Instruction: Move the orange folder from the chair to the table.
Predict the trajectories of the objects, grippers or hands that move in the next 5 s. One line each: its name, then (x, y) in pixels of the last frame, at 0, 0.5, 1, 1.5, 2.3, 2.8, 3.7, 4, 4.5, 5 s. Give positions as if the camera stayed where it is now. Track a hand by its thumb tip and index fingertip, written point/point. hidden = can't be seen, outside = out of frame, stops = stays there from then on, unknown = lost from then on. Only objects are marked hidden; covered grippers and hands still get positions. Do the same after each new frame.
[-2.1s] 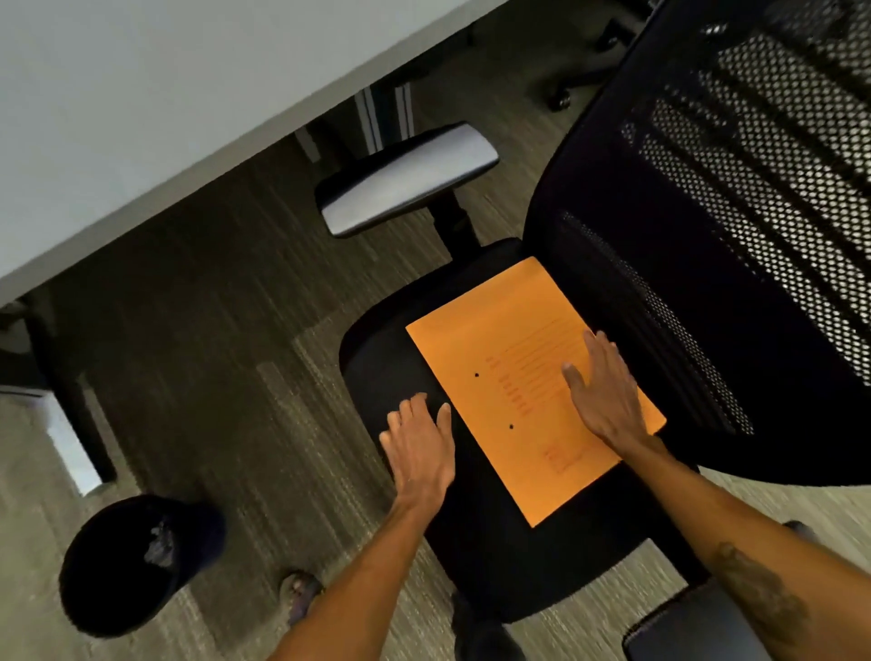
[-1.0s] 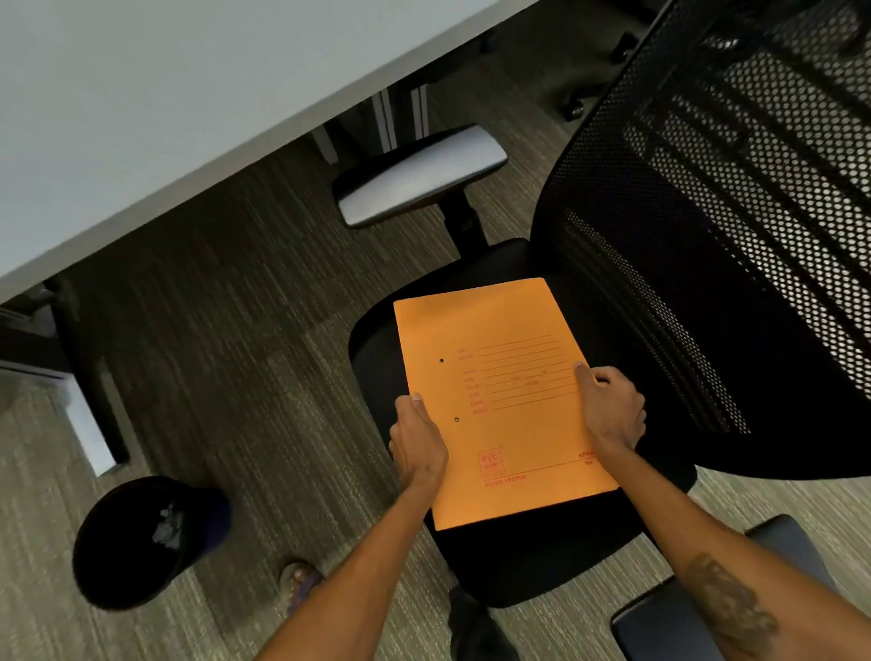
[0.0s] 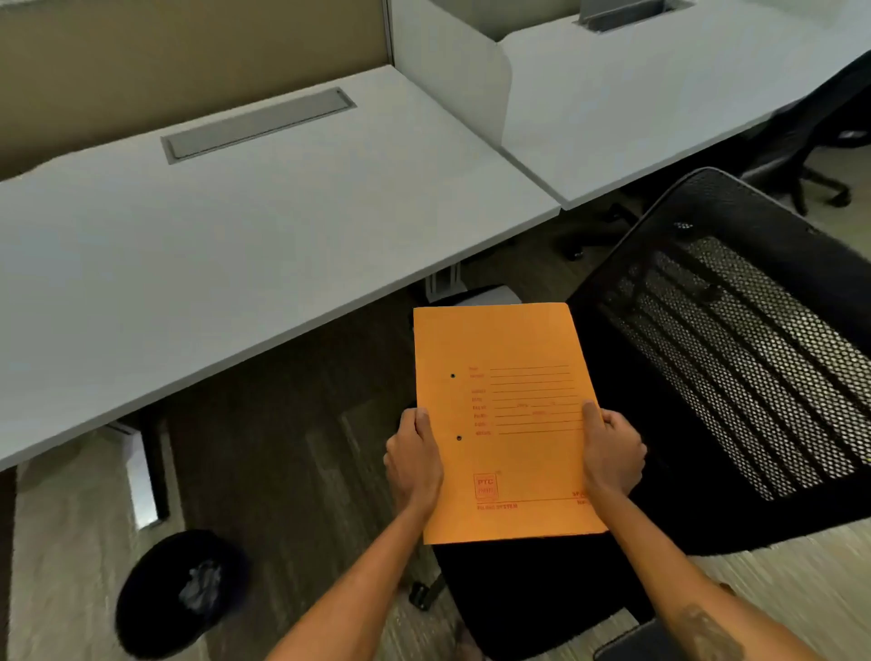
orange folder: (506, 417) (380, 362) (135, 328) outside outside outside outside outside stops
left hand: (418, 407)/(431, 424) (270, 362)/(289, 378) outside outside outside outside outside outside outside outside
right hand: (596, 400)/(587, 416) (474, 328)/(469, 344) (245, 287)/(257, 298) (56, 266)/(92, 266) outside outside outside outside outside outside

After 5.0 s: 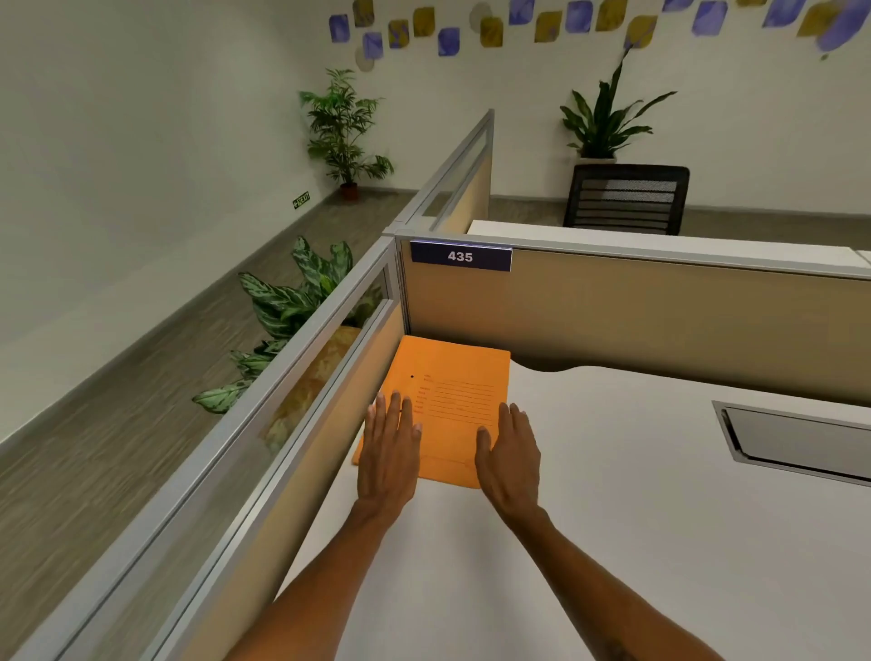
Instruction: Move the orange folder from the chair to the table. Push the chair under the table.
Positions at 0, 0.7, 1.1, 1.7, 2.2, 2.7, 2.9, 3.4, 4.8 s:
left hand: (415, 420)/(403, 413) (404, 614)/(382, 511) unknown
right hand: (483, 425)/(504, 406) (542, 590)/(586, 506) outside unknown

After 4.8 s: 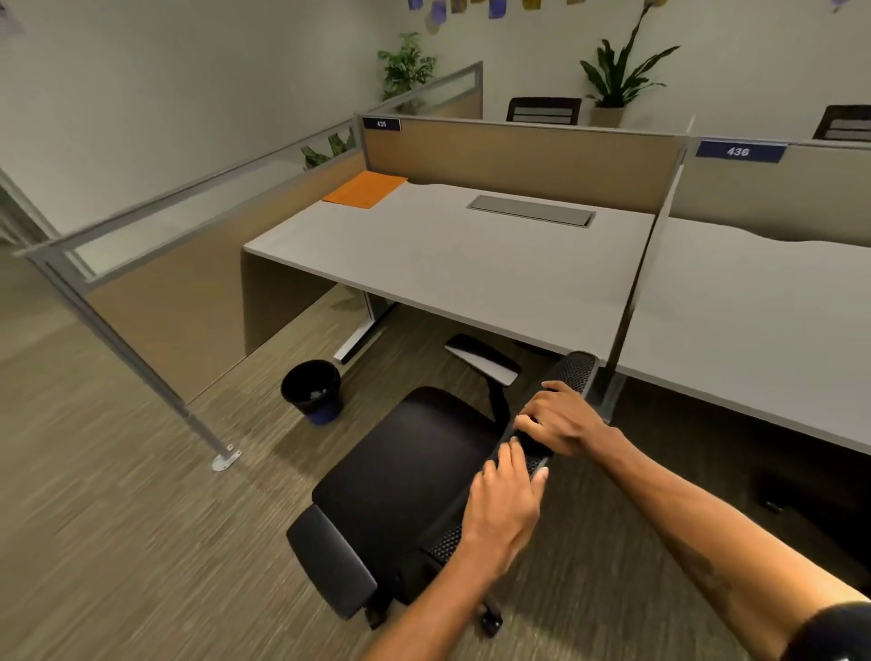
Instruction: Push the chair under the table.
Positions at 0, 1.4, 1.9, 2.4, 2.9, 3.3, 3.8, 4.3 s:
black mesh office chair: (442, 497) (349, 426) (347, 412) (353, 378) (359, 360) (362, 346) (363, 333) (365, 326)
left hand: (545, 470)/(514, 442) (286, 403)/(299, 386) (281, 378)/(298, 363) (286, 337)/(298, 331) (297, 306)/(304, 303) (300, 286)/(301, 285) (306, 269)/(306, 268) (311, 260)/(311, 262)
right hand: (517, 411)/(522, 429) (316, 399)/(358, 389) (309, 377)/(352, 372) (306, 335)/(350, 339) (313, 304)/(353, 313) (314, 287)/(355, 299) (318, 271)/(352, 286) (326, 265)/(357, 279)

